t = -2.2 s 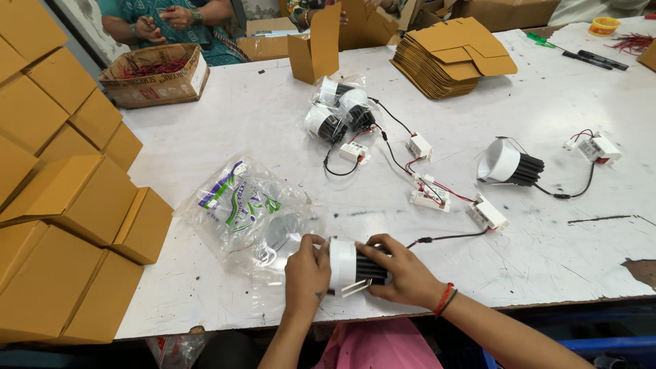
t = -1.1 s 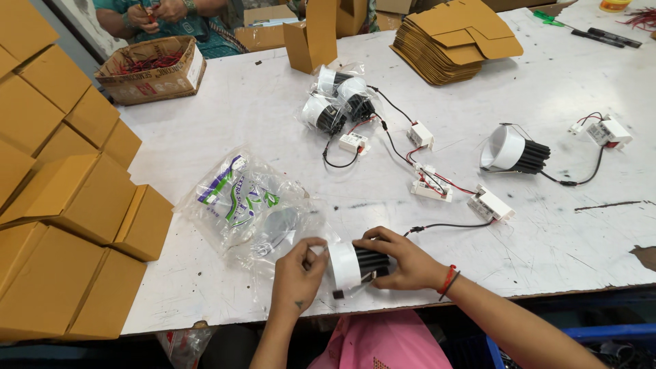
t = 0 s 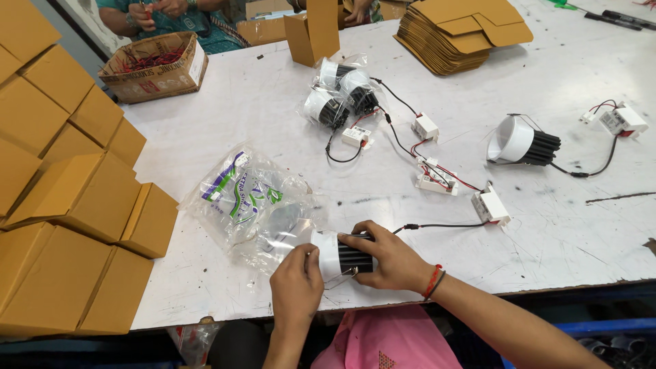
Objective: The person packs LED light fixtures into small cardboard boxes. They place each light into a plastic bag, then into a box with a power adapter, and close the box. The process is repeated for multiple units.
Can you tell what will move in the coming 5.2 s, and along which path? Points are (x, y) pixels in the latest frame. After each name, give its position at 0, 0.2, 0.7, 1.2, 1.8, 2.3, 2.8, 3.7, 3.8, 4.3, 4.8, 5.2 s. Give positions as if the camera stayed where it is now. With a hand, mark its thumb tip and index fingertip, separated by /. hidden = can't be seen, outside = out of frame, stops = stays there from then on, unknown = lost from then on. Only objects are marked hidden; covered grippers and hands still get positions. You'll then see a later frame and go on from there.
white LED downlight with black heat sink: (341, 255) (338, 251) (332, 258) (333, 253) (336, 278) (341, 253) (359, 236) (357, 223) (358, 217) (389, 176) (388, 166) (389, 164)
small clear plastic bag: (302, 244) (302, 245) (310, 245) (315, 249) (261, 292) (337, 243) (354, 227) (355, 225) (358, 221) (389, 177) (388, 168) (389, 164)
clear plastic packet with purple and green print: (248, 201) (248, 201) (248, 201) (248, 201) (248, 201) (248, 201) (248, 201) (248, 201) (248, 201) (239, 186) (237, 180) (221, 186)
left hand: (314, 251)/(312, 250) (315, 260)/(310, 250) (296, 260)/(291, 241) (341, 270)/(340, 252) (317, 246)/(314, 242) (379, 259)/(379, 253) (388, 254)/(390, 248) (380, 271)/(377, 263) (376, 271)/(373, 261) (303, 222)/(296, 206) (285, 193)/(267, 194) (343, 162)/(333, 162)
right hand: (359, 277)/(339, 237) (353, 276)/(339, 232) (345, 279)/(338, 241) (344, 281)/(343, 237) (342, 302)/(337, 262) (374, 279)/(386, 250) (377, 257)/(391, 237) (365, 246)/(386, 220) (363, 244)/(390, 217) (400, 196)/(420, 176) (396, 187)/(416, 166) (398, 186)/(412, 158)

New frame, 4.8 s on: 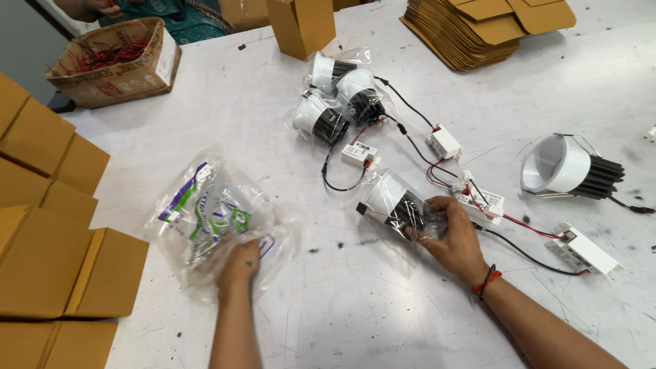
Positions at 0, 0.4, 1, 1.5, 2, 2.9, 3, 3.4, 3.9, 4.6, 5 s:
white LED downlight with black heat sink: (398, 205) (399, 203) (397, 216) (396, 225) (385, 210) (404, 280) (350, 335) (313, 357) (327, 346) outside (308, 350)
white power adapter with wires: (584, 253) (584, 253) (584, 253) (584, 253) (584, 253) (584, 253) (584, 253) (584, 253) hidden hidden (427, 318)
small clear plastic bag: (398, 207) (399, 203) (397, 215) (396, 224) (385, 212) (401, 280) (347, 336) (314, 360) (327, 349) outside (308, 350)
clear plastic packet with purple and green print: (215, 220) (150, 288) stops
small brown cardboard box: (301, 25) (301, 25) (286, 26) outside (223, 281) (300, 310) (290, 299) (326, 311) (342, 312) (297, 344) (316, 317)
left hand: (273, 238)/(252, 236) (342, 209)/(329, 204) (304, 21)/(287, 13) (267, 5)/outside (203, 261)/(210, 242) (234, 300)/(242, 280) (247, 296)/(258, 281) (272, 301)/(284, 285) (271, 318)/(294, 283) outside outside/(366, 353)
right hand: (408, 232)/(432, 205) (412, 232)/(428, 195) (419, 242)/(423, 215) (416, 243)/(418, 220) (435, 249)/(432, 208) (418, 361)/(413, 265) outside/(359, 304) outside/(311, 310) (383, 353)/(335, 298) outside/(327, 343) (431, 345)/(411, 315)

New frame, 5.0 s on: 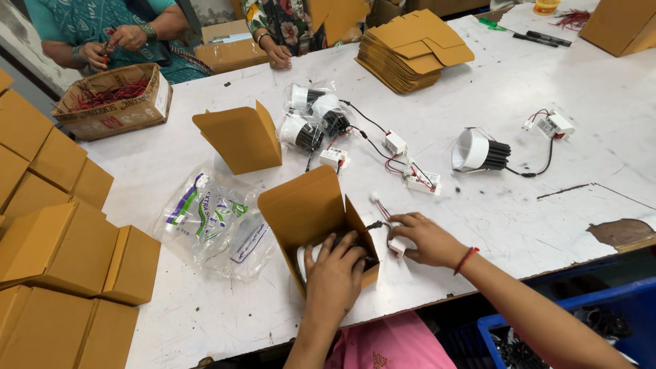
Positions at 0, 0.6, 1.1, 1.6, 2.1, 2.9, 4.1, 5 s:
white LED downlight with black heat sink: (320, 258) (313, 264) (315, 258) (302, 264) (311, 273) hidden hidden hidden
white power adapter with wires: (400, 244) (285, 218) (314, 239) (309, 243) (311, 245) hidden hidden hidden
small clear plastic bag: (320, 258) (316, 258) (313, 258) (311, 266) (310, 276) hidden hidden hidden
small brown cardboard box: (323, 238) (314, 239) (308, 238) (301, 237) (302, 248) (323, 279) (310, 272) outside
left hand: (359, 264)/(360, 253) (371, 276)/(353, 244) (360, 277)/(348, 255) (349, 270)/(314, 254) (245, 273)/(235, 262) (267, 279)/(291, 264) (331, 312)/(297, 257) outside
right hand: (404, 253)/(388, 234) (286, 227)/(286, 208) (330, 236)/(322, 226) (333, 250)/(331, 249) (348, 224)/(333, 217) (353, 241)/(335, 254) (331, 312)/(310, 265) (354, 251)/(356, 239)

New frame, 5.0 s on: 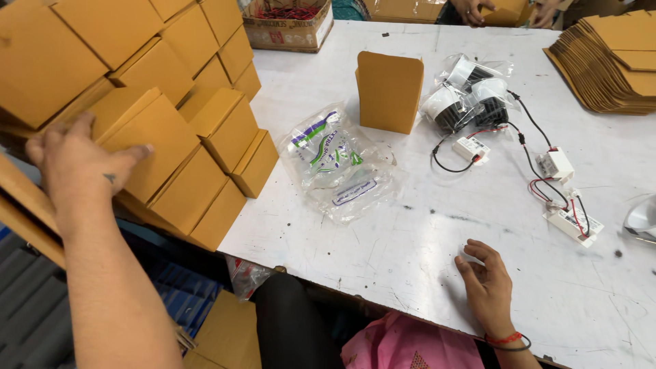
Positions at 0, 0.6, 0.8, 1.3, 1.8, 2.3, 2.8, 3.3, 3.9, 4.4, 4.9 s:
clear plastic packet with purple and green print: (336, 162) (336, 162) (336, 162) (321, 164) stops
small brown cardboard box: (141, 144) (166, 145) stops
small brown cardboard box: (388, 93) (388, 93) (388, 93) (398, 165) (409, 198) (422, 220) (428, 224) stops
bagged white LED downlight with black heat sink: (447, 110) (447, 110) (447, 110) (447, 110) (450, 99) (502, 179) (538, 209) (421, 233) (427, 244) (425, 252) (425, 252)
white power adapter with wires: (470, 150) (470, 150) (470, 150) (470, 150) (470, 150) (470, 150) (470, 150) (470, 150) (470, 150) (470, 150) (521, 292)
left hand: (145, 157)/(88, 124) (355, 197)/(348, 184) (398, 224)/(398, 216) (386, 200)/(338, 161) (356, 179)/(362, 172) (398, 256)/(352, 182) (393, 224)/(383, 201) (385, 225)/(378, 200) (386, 228)/(379, 204) (396, 234)/(385, 206) (392, 242)/(370, 208)
right hand: (460, 261)/(467, 250) (439, 168)/(449, 152) (413, 89)/(440, 61) (400, 174)/(409, 164) (434, 111)/(476, 79) (491, 203)/(527, 169) (508, 258)/(502, 204) (432, 264)/(434, 207) (436, 245)/(435, 243) (443, 226)/(439, 208) (510, 310)/(524, 274)

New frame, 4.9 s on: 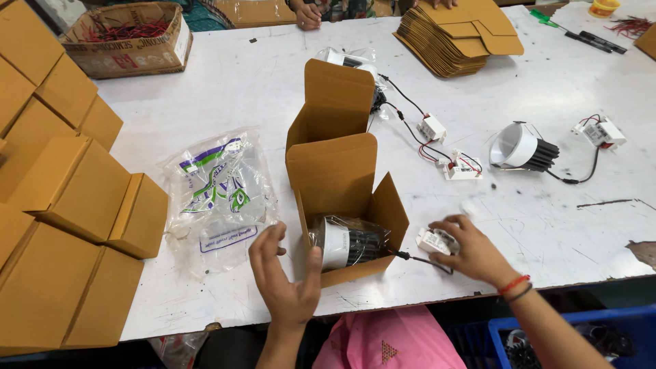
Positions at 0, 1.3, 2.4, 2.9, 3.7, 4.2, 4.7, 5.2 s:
small brown cardboard box: (343, 217) (337, 198) (354, 205) (354, 204) (363, 206) (371, 209) (362, 211) (355, 221)
bagged white LED downlight with black heat sink: (348, 244) (333, 222) (352, 233) stops
white power adapter with wires: (435, 243) (351, 203) (360, 212) (365, 213) (365, 213) (365, 213) (365, 213) hidden
left hand: (314, 249)/(280, 224) (332, 222)/(319, 197) (323, 233)/(307, 210) (323, 246)/(307, 210) (328, 251)/(312, 213) (334, 255)/(320, 215) (310, 198)/(303, 186) (347, 219)/(332, 195)
right hand: (432, 262)/(431, 228) (356, 201)/(353, 189) (383, 204)/(383, 203) (374, 236)/(368, 239) (380, 248)/(373, 247) (375, 259)/(383, 255) (456, 180)/(453, 163) (377, 220)/(374, 191)

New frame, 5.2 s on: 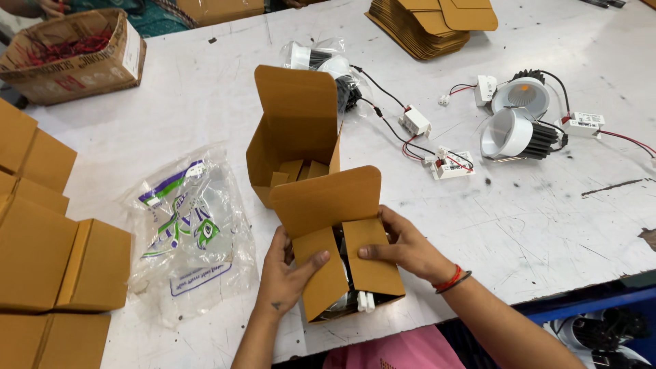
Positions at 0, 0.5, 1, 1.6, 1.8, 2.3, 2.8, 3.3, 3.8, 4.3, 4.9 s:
small brown cardboard box: (338, 251) (351, 257) (350, 260) (346, 260) (347, 262) (353, 288) (353, 292) (353, 295) (358, 299) (356, 303) (360, 285)
left hand: (328, 252)/(309, 224) (322, 238)/(326, 230) (328, 249)/(327, 234) (328, 251)/(323, 236) (328, 264)/(312, 227) (316, 275)/(310, 253) (352, 345)/(323, 252) (350, 358)/(332, 251) (339, 363)/(331, 253) (358, 345)/(344, 259) (358, 336)/(345, 260)
right hand: (362, 249)/(356, 213) (364, 235)/(355, 220) (392, 313)/(385, 299) (363, 366)/(365, 335) (381, 312)/(384, 294) (369, 263)/(359, 235) (397, 324)/(345, 252) (389, 336)/(340, 251) (398, 339)/(344, 255) (363, 345)/(350, 258) (393, 266)/(346, 227)

